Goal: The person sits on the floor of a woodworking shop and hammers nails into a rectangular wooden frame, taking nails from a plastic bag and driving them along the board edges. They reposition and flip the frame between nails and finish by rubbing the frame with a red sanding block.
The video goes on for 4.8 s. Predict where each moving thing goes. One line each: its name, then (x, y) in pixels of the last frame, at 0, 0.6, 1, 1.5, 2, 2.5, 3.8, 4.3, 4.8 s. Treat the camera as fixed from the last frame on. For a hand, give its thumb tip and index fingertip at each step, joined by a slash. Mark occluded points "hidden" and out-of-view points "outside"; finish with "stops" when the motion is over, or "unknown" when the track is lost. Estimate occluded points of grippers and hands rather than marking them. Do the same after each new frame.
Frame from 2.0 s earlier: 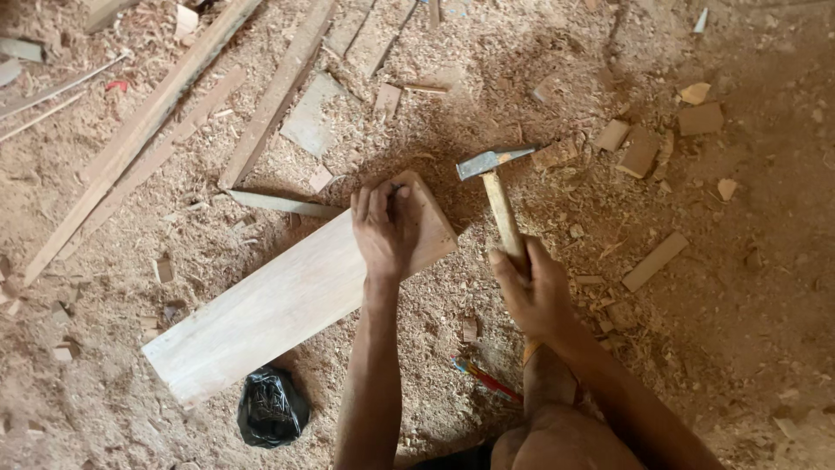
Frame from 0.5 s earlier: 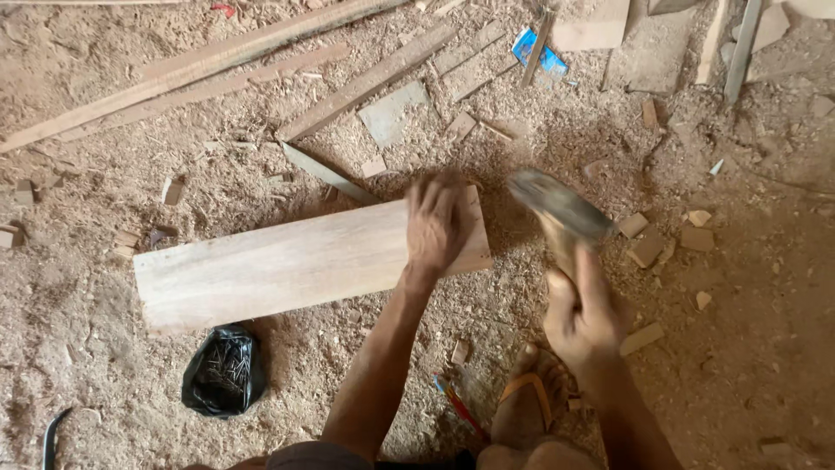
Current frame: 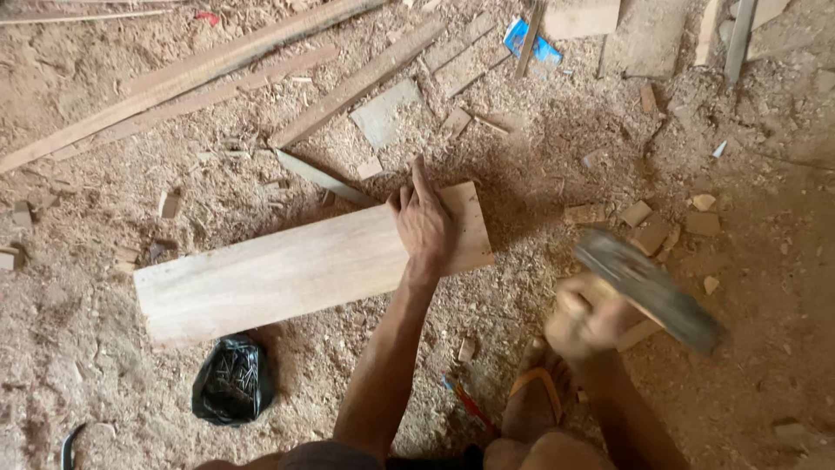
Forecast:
rectangular wooden frame: (313, 265) (314, 262) (315, 261) (317, 263) (315, 276) (333, 345) (341, 349) (344, 345) (327, 350)
hammer with wooden handle: (626, 298) (561, 216) (538, 252) (506, 224) (551, 301) (555, 316) (558, 318) (546, 316) (571, 289)
left hand: (429, 187)/(412, 155) (428, 184)/(409, 151) (428, 186)/(412, 155) (429, 184)/(414, 151) (417, 224)/(374, 235) (420, 352)/(420, 348) (438, 413)/(444, 407) (394, 342)/(378, 318) (381, 314)/(347, 309)
right hand: (562, 278)/(569, 248) (537, 250)/(544, 222) (542, 254)/(551, 222) (511, 250)/(518, 219) (548, 337)/(540, 343) (551, 349)/(553, 355) (543, 355)/(553, 358) (538, 347)/(532, 340) (553, 320)/(551, 299)

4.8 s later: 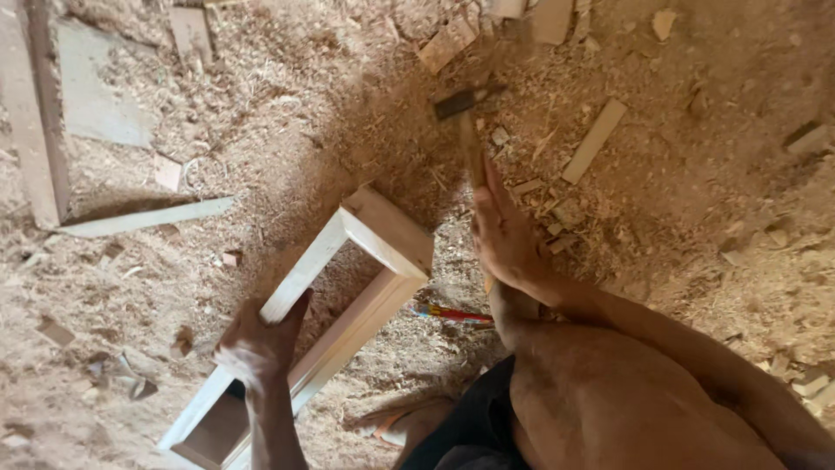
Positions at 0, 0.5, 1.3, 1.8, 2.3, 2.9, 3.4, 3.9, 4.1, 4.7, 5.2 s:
rectangular wooden frame: (298, 337) (295, 335) (295, 328) (290, 332) (285, 334) (288, 330) (283, 330) (289, 342) (277, 357) (182, 295) (199, 283)
hammer with wooden handle: (471, 144) (416, 183) (418, 162) (446, 155) (420, 171) (423, 170) (416, 163) (438, 182) (447, 177) (452, 169) (435, 180)
left hand: (305, 293)/(267, 315) (302, 288)/(266, 295) (292, 273)/(268, 265) (277, 272)/(265, 267) (290, 277)/(266, 272) (301, 273)/(272, 273) (299, 274)/(264, 271) (251, 327)/(253, 303) (232, 338)/(245, 310) (205, 316)/(185, 288) (157, 289)/(114, 263)
right hand: (464, 204)/(458, 165) (461, 224)/(457, 208) (451, 199)/(454, 185) (476, 173)/(479, 175) (448, 193)/(450, 190) (457, 192)/(480, 217) (446, 223)/(439, 206) (462, 218)/(456, 176) (473, 211)/(468, 171) (472, 210)/(463, 185) (455, 223)/(446, 212)

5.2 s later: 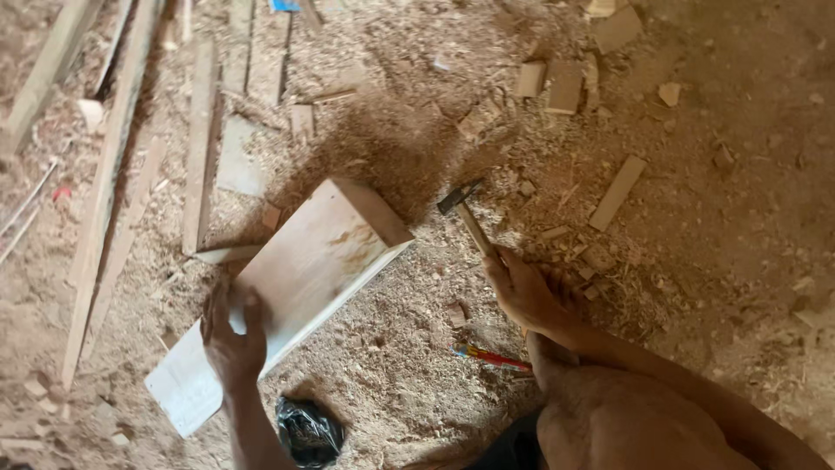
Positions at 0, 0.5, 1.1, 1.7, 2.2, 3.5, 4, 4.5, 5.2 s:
hammer with wooden handle: (474, 227) (481, 221) (468, 226) (469, 226) (467, 225) (470, 224) (472, 226) (470, 183) (447, 131)
left hand: (252, 298)/(227, 278) (182, 345)/(178, 345) (316, 445)/(314, 446) (312, 428)/(312, 432) (282, 445)/(284, 444) (261, 433)/(259, 431) (345, 173)/(344, 178) (361, 166)/(356, 169) (361, 185)/(362, 177)
right hand: (490, 264)/(484, 257) (495, 261)/(494, 252) (475, 262)/(481, 254) (477, 261)/(480, 254) (478, 264)/(482, 256) (482, 264)/(487, 259) (481, 267)/(481, 262) (491, 226)/(482, 218) (457, 177)/(455, 147)

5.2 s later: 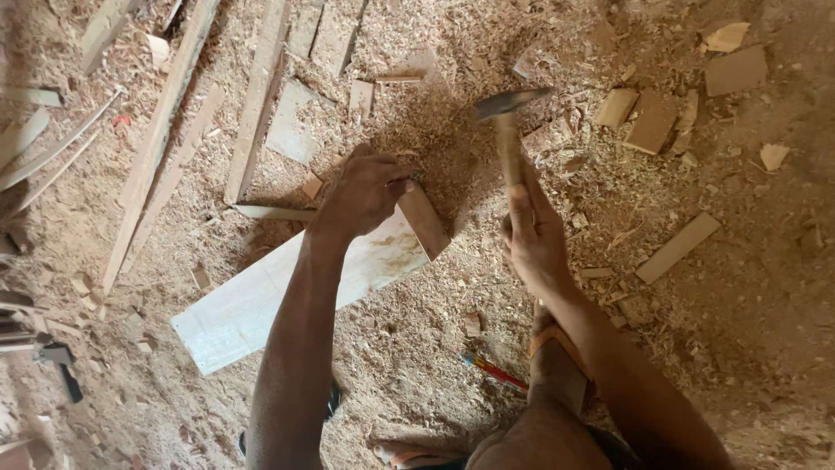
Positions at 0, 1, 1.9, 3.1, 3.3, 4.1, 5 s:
rectangular wooden frame: (311, 277) (306, 277) (298, 283) (287, 297) (289, 281) (349, 309) (340, 304)
hammer with wooden handle: (510, 150) (455, 191) (475, 195) (424, 234) (483, 231) (581, 270) (565, 262)
small metal nail: (415, 176) (399, 191) hidden hidden hidden hidden hidden
left hand: (408, 186)/(411, 178) (292, 221)/(301, 248) (287, 225)/(299, 252) (275, 242)/(282, 265) (268, 268)/(282, 287) (397, 302)/(391, 298) (398, 301)/(393, 294)
right hand: (509, 204)/(513, 167) (489, 224)/(474, 188) (525, 203)/(518, 196) (452, 268)/(445, 232) (504, 270)/(497, 234) (550, 302)/(565, 270) (540, 300)/(553, 288)

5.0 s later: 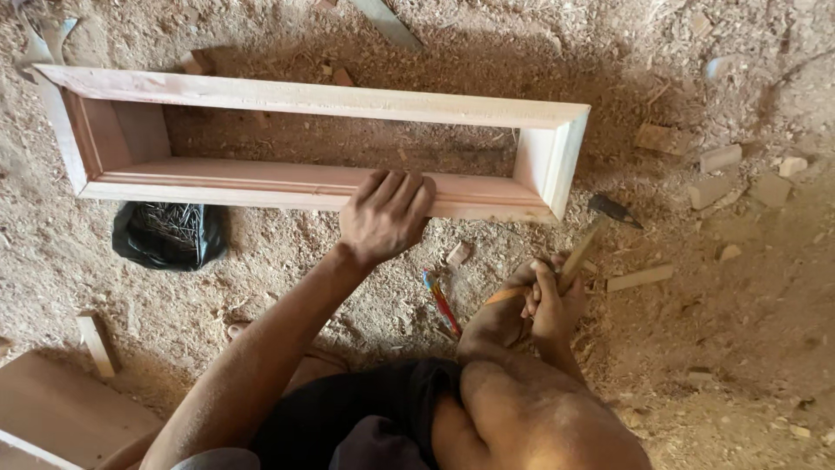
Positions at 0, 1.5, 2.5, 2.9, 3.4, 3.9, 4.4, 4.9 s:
rectangular wooden frame: (313, 141) (319, 139) (359, 125) outside (462, 71) (326, 83) stops
hammer with wooden handle: (583, 248) (550, 165) (587, 226) (589, 218) (591, 225) (586, 226) (579, 219) (578, 217)
left hand: (421, 189)/(424, 179) (423, 189)/(425, 184) (356, 148)/(365, 153) (243, 31)/(233, 8) (418, 9)/outside (304, 33)/outside (130, 175)/(138, 182) (186, 222)/(184, 212)
right hand: (538, 266)/(548, 261) (536, 205)/(545, 177) (550, 246)/(550, 248) (552, 241)/(558, 239) (553, 246)/(552, 248) (552, 248)/(555, 247) (547, 242)/(550, 247) (544, 241)/(552, 247)

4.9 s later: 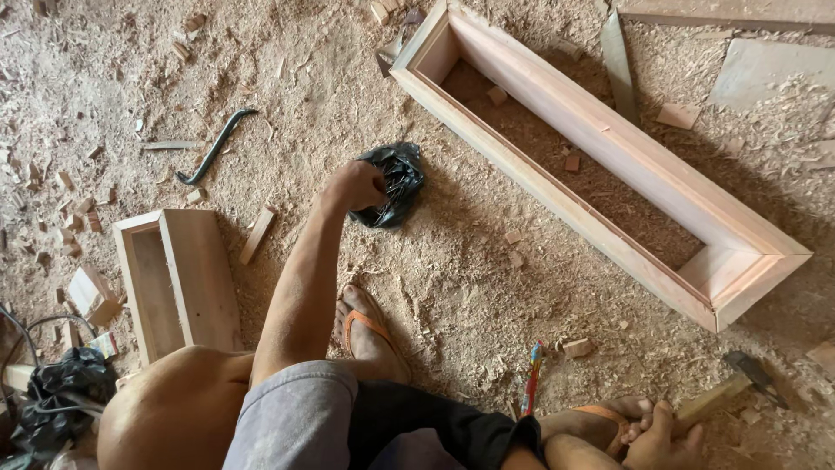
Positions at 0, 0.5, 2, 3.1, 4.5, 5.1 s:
hammer with wooden handle: (714, 399) (715, 401) (694, 389) (670, 388) (684, 392) (691, 390)
left hand: (383, 201)/(384, 193) (384, 195)/(386, 185) (365, 189)/(360, 189) (361, 190)/(366, 188) (365, 187)/(369, 180) (394, 181)/(389, 172)
right hand: (664, 401)/(667, 412) (661, 403)/(669, 418) (647, 399)/(652, 401) (636, 403)/(653, 398) (649, 411)/(653, 402) (648, 409)/(650, 410)

